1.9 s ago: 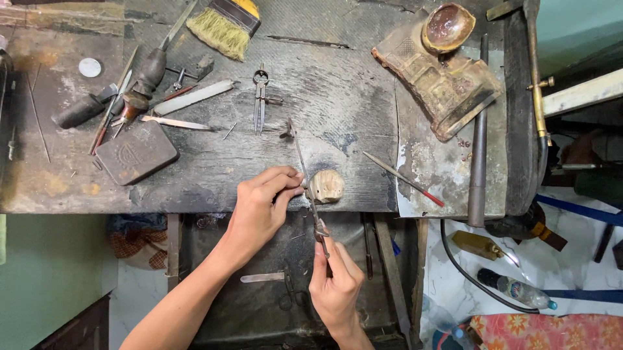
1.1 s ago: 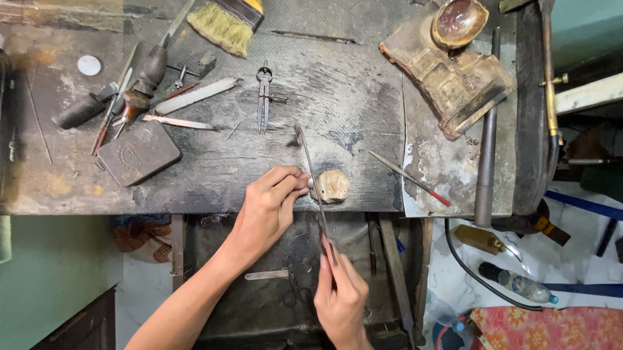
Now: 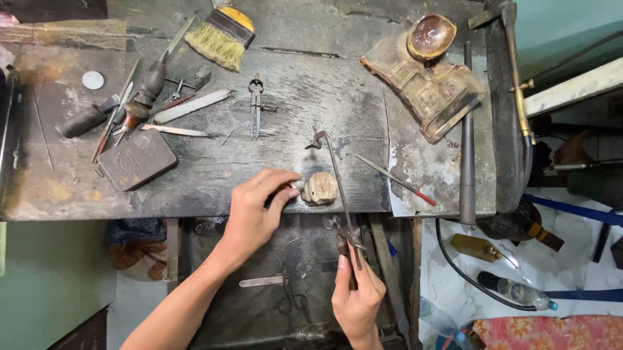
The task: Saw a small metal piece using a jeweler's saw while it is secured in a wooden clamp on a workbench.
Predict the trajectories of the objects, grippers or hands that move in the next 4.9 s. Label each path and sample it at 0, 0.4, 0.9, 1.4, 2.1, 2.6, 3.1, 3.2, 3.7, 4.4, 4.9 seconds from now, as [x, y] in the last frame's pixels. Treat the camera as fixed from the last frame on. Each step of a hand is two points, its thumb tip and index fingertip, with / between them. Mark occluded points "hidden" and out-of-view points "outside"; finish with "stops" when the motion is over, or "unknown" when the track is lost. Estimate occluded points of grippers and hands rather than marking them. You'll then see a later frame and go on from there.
jeweler's saw with wooden handle: [345, 207] [346, 208] [341, 209] [351, 208] [365, 206] [347, 204] [320, 197] [321, 196] [323, 197] stops
left hand: [294, 188]/[298, 178] [294, 190]/[291, 185] [294, 196]/[292, 190] [294, 196]/[284, 198] [295, 199]/[289, 197] [295, 197]/[290, 179] [303, 199]/[299, 191] [299, 198]/[300, 192] stops
right hand: [344, 261]/[350, 243] [342, 258]/[347, 236] [342, 257]/[349, 231] [342, 257]/[351, 227] [340, 258]/[356, 233] [328, 262]/[324, 247] [317, 253]/[318, 235] [315, 251]/[315, 235] [308, 252]/[320, 230] [304, 253]/[310, 231] [305, 254]/[312, 231]

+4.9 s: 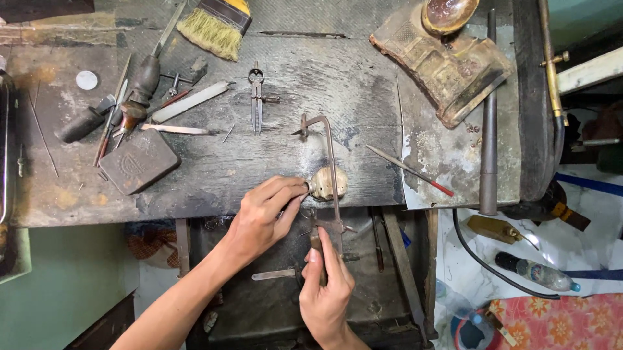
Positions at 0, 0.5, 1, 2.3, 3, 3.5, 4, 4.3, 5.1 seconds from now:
jeweler's saw with wooden handle: [336, 196] [339, 208] [334, 203] [335, 211] [331, 215] [334, 222] [382, 204] [390, 158] [378, 159]
small silver ring: [311, 186] [309, 187] [309, 187] [310, 187] [310, 187] [309, 187] [310, 190] [319, 200] [325, 223]
left hand: [302, 197]/[306, 192] [304, 198]/[306, 192] [303, 198]/[306, 192] [302, 196]/[305, 193] [302, 195]/[305, 192] [303, 197]/[305, 192] [303, 197]/[307, 191] [313, 207]/[316, 206] [319, 232]/[323, 229]
right hand: [314, 254]/[321, 231] [318, 269]/[323, 242] [314, 262]/[320, 235] [316, 269]/[321, 242] [311, 277]/[317, 249] [314, 282]/[321, 254] [340, 262]/[350, 235] [345, 222]/[369, 192] [338, 231]/[361, 194]

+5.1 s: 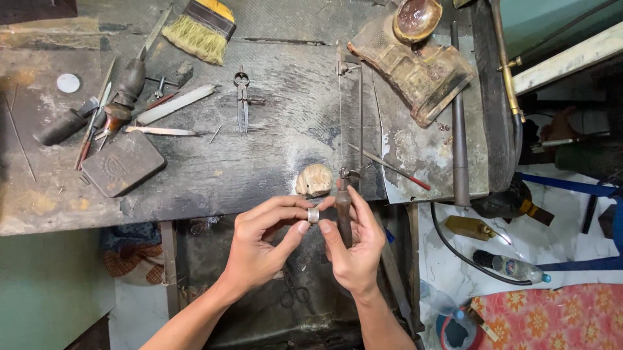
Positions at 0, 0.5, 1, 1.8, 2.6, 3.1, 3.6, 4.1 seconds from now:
small silver ring: [312, 215] [313, 216] [309, 217] [308, 214] [295, 203] [272, 196] stops
left hand: [307, 222]/[311, 219] [311, 226]/[312, 221] [308, 226]/[308, 221] [307, 221]/[309, 218] [296, 209]/[293, 210] [271, 225]/[269, 228] [296, 306]/[301, 308] [269, 216]/[265, 180]
right hand: [325, 222]/[345, 187] [323, 224]/[344, 189] [316, 227]/[336, 191] [318, 224]/[339, 193] [355, 195]/[364, 191] [370, 204]/[374, 194] [280, 324]/[256, 289] [326, 253]/[315, 246]

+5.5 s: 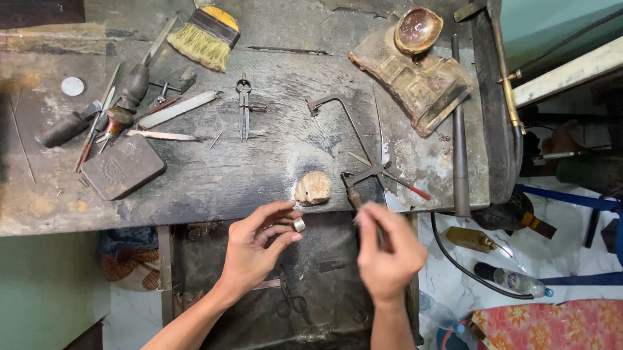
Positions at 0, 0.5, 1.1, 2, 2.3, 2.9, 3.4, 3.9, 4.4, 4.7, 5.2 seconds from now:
small silver ring: [299, 225] [292, 226] [311, 198] [313, 188] stops
needle file with red handle: [389, 175] [394, 185] [358, 215] [320, 217] [322, 203] [320, 195] [323, 179] [313, 219] [313, 222] [318, 211] [316, 222]
left hand: [298, 234]/[293, 206] [298, 235]/[295, 220] [317, 208]/[313, 192] [320, 192]/[304, 186] [319, 192]/[301, 182] [320, 192]/[300, 180] [319, 192]/[299, 179] [318, 191]/[299, 177] stops
right hand: [364, 213]/[368, 206] [415, 198]/[409, 187] [361, 256]/[360, 244] [326, 252]/[322, 231] [322, 241]/[324, 215] [315, 231]/[323, 207] [320, 217]/[323, 191] [308, 254]/[313, 228] [305, 255]/[309, 234] [311, 244]/[314, 224] [310, 254]/[313, 236]

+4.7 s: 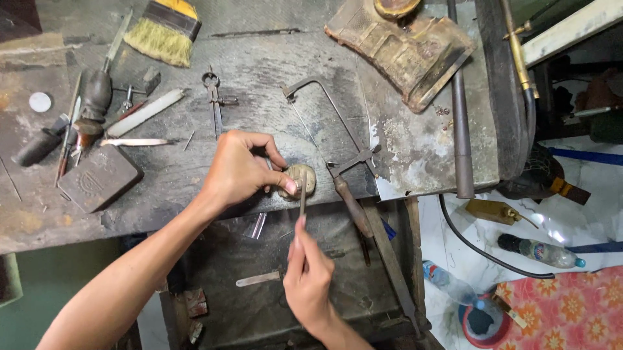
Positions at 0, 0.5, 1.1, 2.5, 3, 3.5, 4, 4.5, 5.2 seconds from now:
needle file with red handle: [303, 207] [302, 218] [299, 179] [298, 223] [300, 207] [304, 185] [304, 180] [300, 199] [321, 204]
left hand: [301, 188]/[277, 172] [301, 187]/[279, 170] [302, 185]/[281, 165] [301, 186]/[279, 164] [304, 186]/[279, 164] [305, 187]/[278, 164] [301, 187]/[278, 165] [302, 187]/[277, 164] [298, 192]/[295, 183]
right hand: [296, 243]/[298, 222] [296, 253]/[298, 234] [298, 216]/[297, 190] [298, 264]/[296, 238] [297, 248]/[299, 222] [298, 225]/[300, 200] [301, 219]/[300, 193] [292, 237]/[292, 212] [323, 246]/[323, 221]

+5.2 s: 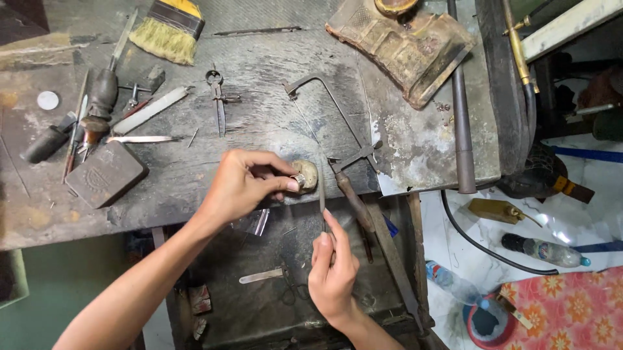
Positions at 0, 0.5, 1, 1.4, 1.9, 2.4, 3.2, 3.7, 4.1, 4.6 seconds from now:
needle file with red handle: [322, 197] [303, 207] [298, 220] [298, 217] [298, 218] [301, 197] [295, 207] [303, 186] [300, 197] [304, 173]
left hand: [300, 186]/[296, 177] [304, 185]/[290, 181] [303, 184]/[286, 179] [303, 183]/[285, 177] [303, 182]/[288, 176] [301, 183]/[284, 177] [301, 182]/[284, 176] [301, 177]/[284, 172] [300, 179]/[282, 169] [304, 179]/[279, 165]
right hand: [325, 239]/[324, 215] [299, 246]/[302, 220] [292, 259]/[295, 234] [294, 259]/[295, 231] [294, 258]/[298, 232] [290, 235]/[295, 210] [286, 249]/[290, 221] [292, 227]/[292, 201] [289, 236]/[294, 209] [302, 212]/[302, 185]

